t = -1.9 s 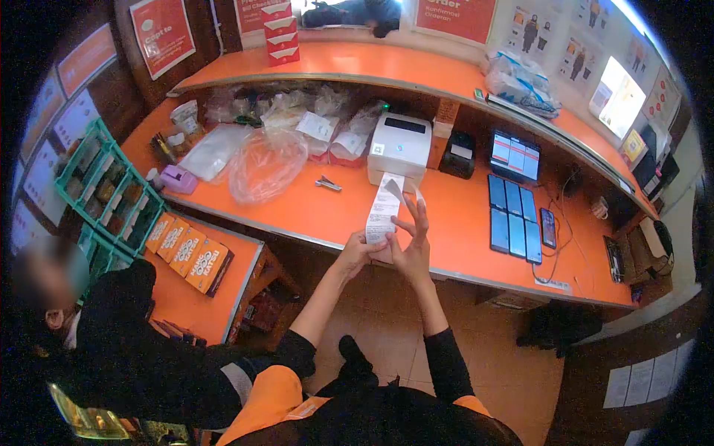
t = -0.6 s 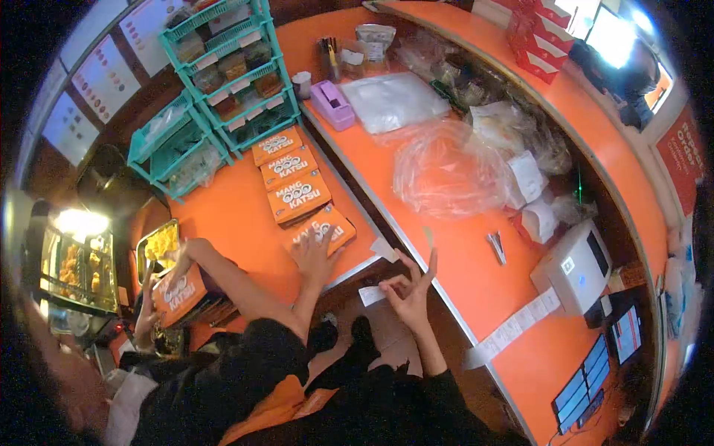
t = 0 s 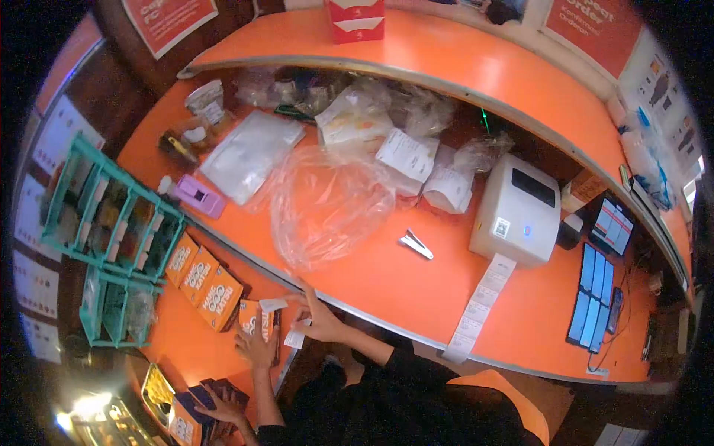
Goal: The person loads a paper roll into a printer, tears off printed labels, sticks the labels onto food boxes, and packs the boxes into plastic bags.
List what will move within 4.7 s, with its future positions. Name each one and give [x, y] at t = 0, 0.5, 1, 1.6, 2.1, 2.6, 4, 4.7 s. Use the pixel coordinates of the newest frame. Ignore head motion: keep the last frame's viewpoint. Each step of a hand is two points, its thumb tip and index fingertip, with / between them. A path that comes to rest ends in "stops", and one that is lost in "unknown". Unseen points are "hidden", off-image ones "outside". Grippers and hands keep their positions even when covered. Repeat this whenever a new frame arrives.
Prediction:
orange Mang Katsu food box: [260, 326] [257, 331] [246, 344] [231, 332] [226, 343] [249, 333] hidden hidden
plastic bag of packed food with receipt: [407, 156] [407, 156] [407, 156] [407, 156] [407, 156] [407, 156] [506, 165] [590, 71]
small white printed label: [296, 338] [261, 315] [224, 323] [228, 325] [222, 336] [255, 337] hidden hidden
small white printed label: [273, 303] [238, 279] [203, 269] [208, 258] [203, 278] [287, 251] hidden hidden
small white printed label: [283, 258] [252, 230] hidden hidden hidden hidden hidden hidden
left hand: [277, 331]/[255, 310] [264, 328]/[243, 310] [257, 335]/[248, 319] [254, 340]/[225, 298] [250, 351]/[219, 312] [260, 343]/[240, 318] [445, 79]/[452, 99] outside
right hand: [295, 323]/[300, 274] [265, 301]/[266, 241] [234, 317]/[209, 270] [220, 306]/[233, 225] [224, 320]/[219, 252] [301, 267]/[322, 211] [533, 217]/[587, 207] [623, 119]/[644, 151]

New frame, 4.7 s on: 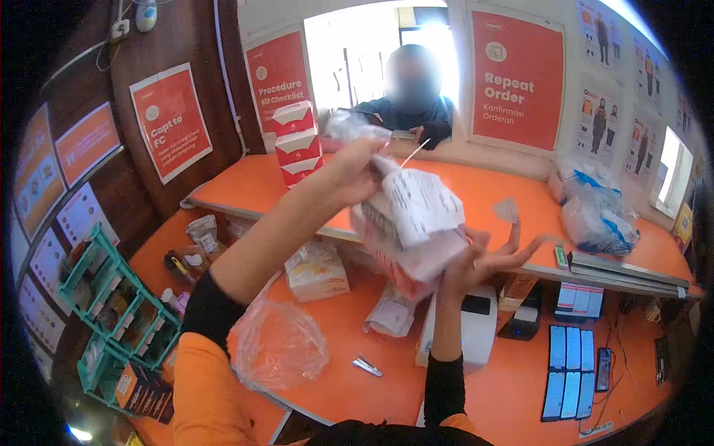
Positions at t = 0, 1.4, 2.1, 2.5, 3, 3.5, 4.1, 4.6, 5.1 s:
orange Mang Katsu food box: [206, 395] [206, 395] [215, 402] [191, 412] [176, 428] outside stops
orange Mang Katsu food box: [201, 377] [201, 377] [201, 377] [201, 377] [201, 377] [201, 377] [205, 388] [201, 406] [187, 412]
plastic bag of packed food with receipt: [408, 226] [359, 186] stops
small white printed label: hidden [198, 391] [212, 415] [167, 404] [150, 418] outside outside outside hidden
small white printed label: hidden hidden hidden [166, 366] [147, 371] [188, 388] [216, 397] [184, 396] [172, 401]
left hand: [384, 143]/[388, 148] [215, 436]/[197, 417] [224, 416]/[215, 396] [190, 416]/[179, 391] [170, 436]/[156, 408] outside/[157, 442] [208, 399]/[196, 383] [199, 409]/[191, 392] [180, 418]/[175, 397]
right hand: [483, 235]/[537, 241] [205, 389]/[227, 370] [223, 411]/[228, 382] [177, 402]/[173, 371] [156, 417]/[156, 377] [196, 397]/[192, 380] [223, 401]/[221, 392] [184, 397]/[180, 388] [168, 402]/[166, 372]

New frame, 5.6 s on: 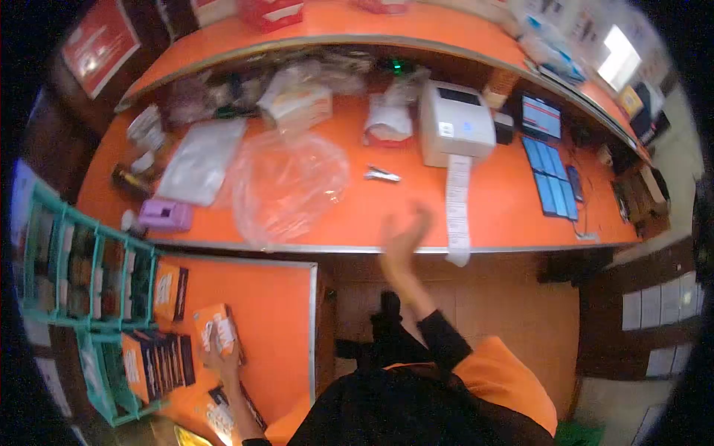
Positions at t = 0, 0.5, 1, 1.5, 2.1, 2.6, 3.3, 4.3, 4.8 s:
white label paper strip: [459, 209] [469, 210] [481, 198] [483, 212] [484, 197] [476, 204] [479, 211] [456, 199] [456, 199]
small white printed label: hidden hidden hidden hidden hidden hidden hidden [361, 302] [244, 278]
small white printed label: hidden hidden hidden hidden hidden hidden hidden [351, 247] [236, 239]
left hand: [237, 342]/[214, 326] [449, 240]/[442, 224] [489, 238]/[486, 226] [481, 213]/[477, 205] [484, 216]/[484, 202] [471, 184]/[476, 185] [486, 194]/[485, 183] [220, 287]/[202, 279] [178, 287]/[166, 273]
right hand: [392, 217]/[413, 207] [474, 248]/[493, 230] [498, 226]/[499, 215] [503, 222]/[509, 204] [499, 206]/[516, 183] [497, 253]/[510, 224] [495, 181]/[504, 170] [370, 279]/[401, 215] [247, 261]/[264, 199]

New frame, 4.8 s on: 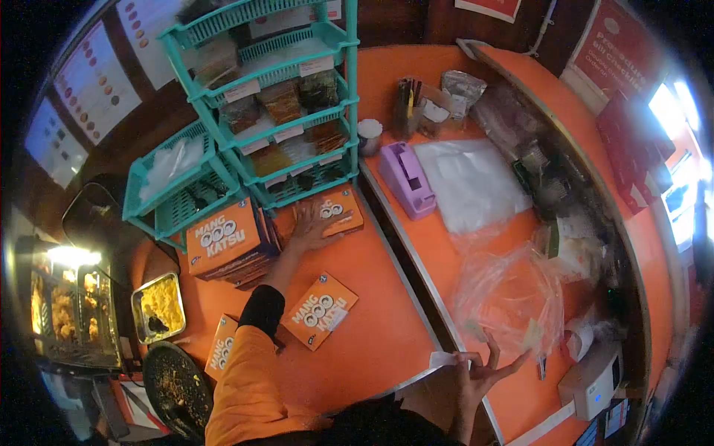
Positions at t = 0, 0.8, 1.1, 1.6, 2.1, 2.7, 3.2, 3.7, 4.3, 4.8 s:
orange Mang Katsu food box: [332, 212] [358, 244] [385, 325] [397, 376] [354, 390] [352, 359] [350, 366] stops
orange Mang Katsu food box: [223, 235] [223, 235] [223, 235] [223, 235] [223, 235] [223, 235] [229, 233] [230, 238] [241, 303] [302, 319]
small white printed label: [443, 359] [416, 296] [409, 308] [406, 373] [362, 393] [366, 369] hidden hidden hidden [360, 378]
small white printed label: [475, 330] [443, 253] [433, 289] [508, 376] [403, 392] [288, 307] [249, 301] [191, 272] [189, 328] [285, 356]
small white printed label: [532, 334] hidden hidden hidden [424, 305] [352, 256] [309, 238] [238, 207] [284, 185] [378, 244]
left hand: [343, 234]/[348, 212] [363, 248]/[363, 212] [397, 328]/[392, 264] [400, 406]/[392, 337] [360, 414]/[352, 368] [365, 382]/[375, 357] [234, 266]/[231, 233] [225, 258]/[232, 224] [222, 329]/[232, 261] [283, 365]/[289, 298]
right hand: [463, 355]/[528, 345] [421, 288]/[488, 240] [404, 297]/[484, 234] [396, 380]/[523, 298] [355, 385]/[436, 317] [310, 310]/[370, 268] [283, 288]/[328, 249] [219, 264]/[255, 219] [234, 268]/[295, 231] [306, 303]/[383, 256]

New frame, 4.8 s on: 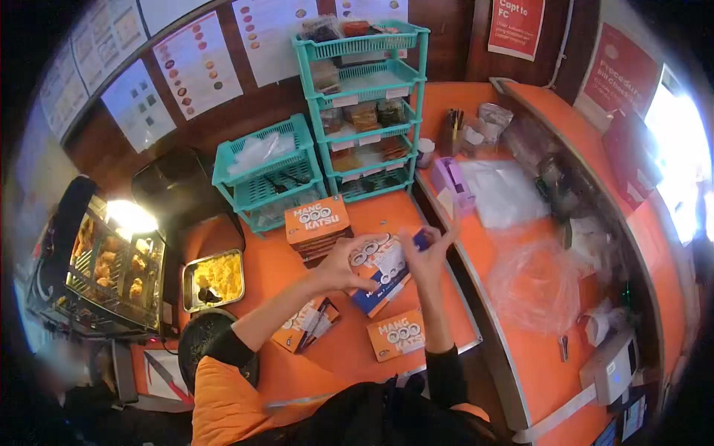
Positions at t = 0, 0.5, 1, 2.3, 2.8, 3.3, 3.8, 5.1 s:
white label paper strip: [557, 415] [557, 415] [557, 415] [557, 415] [557, 415] [575, 406] [556, 414] [563, 420]
orange Mang Katsu food box: [379, 269] [378, 279] [377, 288] stops
orange Mang Katsu food box: [317, 220] [317, 220] [317, 215] [347, 273] [360, 279] [379, 272] [372, 280] [372, 280]
small white printed label: [388, 261] [381, 276] [372, 271] hidden hidden hidden hidden hidden
small white printed label: [446, 201] [418, 213] [372, 231] [350, 250] [370, 284] [380, 282] hidden hidden
left hand: [372, 286]/[383, 237] [377, 299]/[379, 265] [315, 243]/[321, 215] [341, 291]/[352, 235] [351, 309]/[365, 255] [374, 297]/[384, 264] [572, 408]/[572, 403] [585, 402]/[587, 397]
right hand: [397, 237]/[446, 215] [411, 248]/[433, 223] [383, 242]/[385, 227] [335, 264]/[380, 195] [400, 245]/[438, 225] [559, 414]/[573, 425] [543, 437]/[561, 437] [595, 403]/[611, 398]

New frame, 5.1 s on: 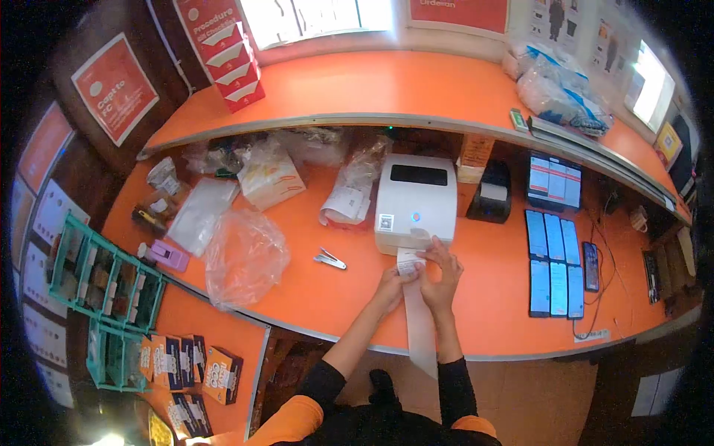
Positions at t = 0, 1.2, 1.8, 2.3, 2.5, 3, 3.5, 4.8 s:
white label paper strip: [417, 307] [380, 299] stops
orange Mang Katsu food box: [146, 358] [146, 358] [148, 358] [132, 371] [130, 367] [127, 368] [135, 367] [148, 363]
orange Mang Katsu food box: hidden hidden hidden [120, 374] [120, 374] [120, 374] [120, 374] [169, 381]
small white printed label: hidden [165, 338] [133, 332] [125, 359] [124, 355] [122, 358] [137, 360] [154, 361]
small white printed label: hidden [180, 380] [136, 368] hidden hidden hidden hidden [150, 320]
left hand: [416, 271]/[418, 261] [139, 391]/[132, 387] [153, 365]/[142, 350] [126, 367]/[113, 348] [121, 371]/[114, 348] [124, 383]/[116, 355] [133, 380]/[116, 355] [168, 388]/[161, 369]
right hand: [418, 265]/[432, 240] [165, 366]/[161, 342] [128, 356]/[126, 335] [114, 359]/[113, 353] [112, 356]/[109, 348] [111, 366]/[96, 332] [116, 345]/[115, 317] [150, 320]/[146, 306]

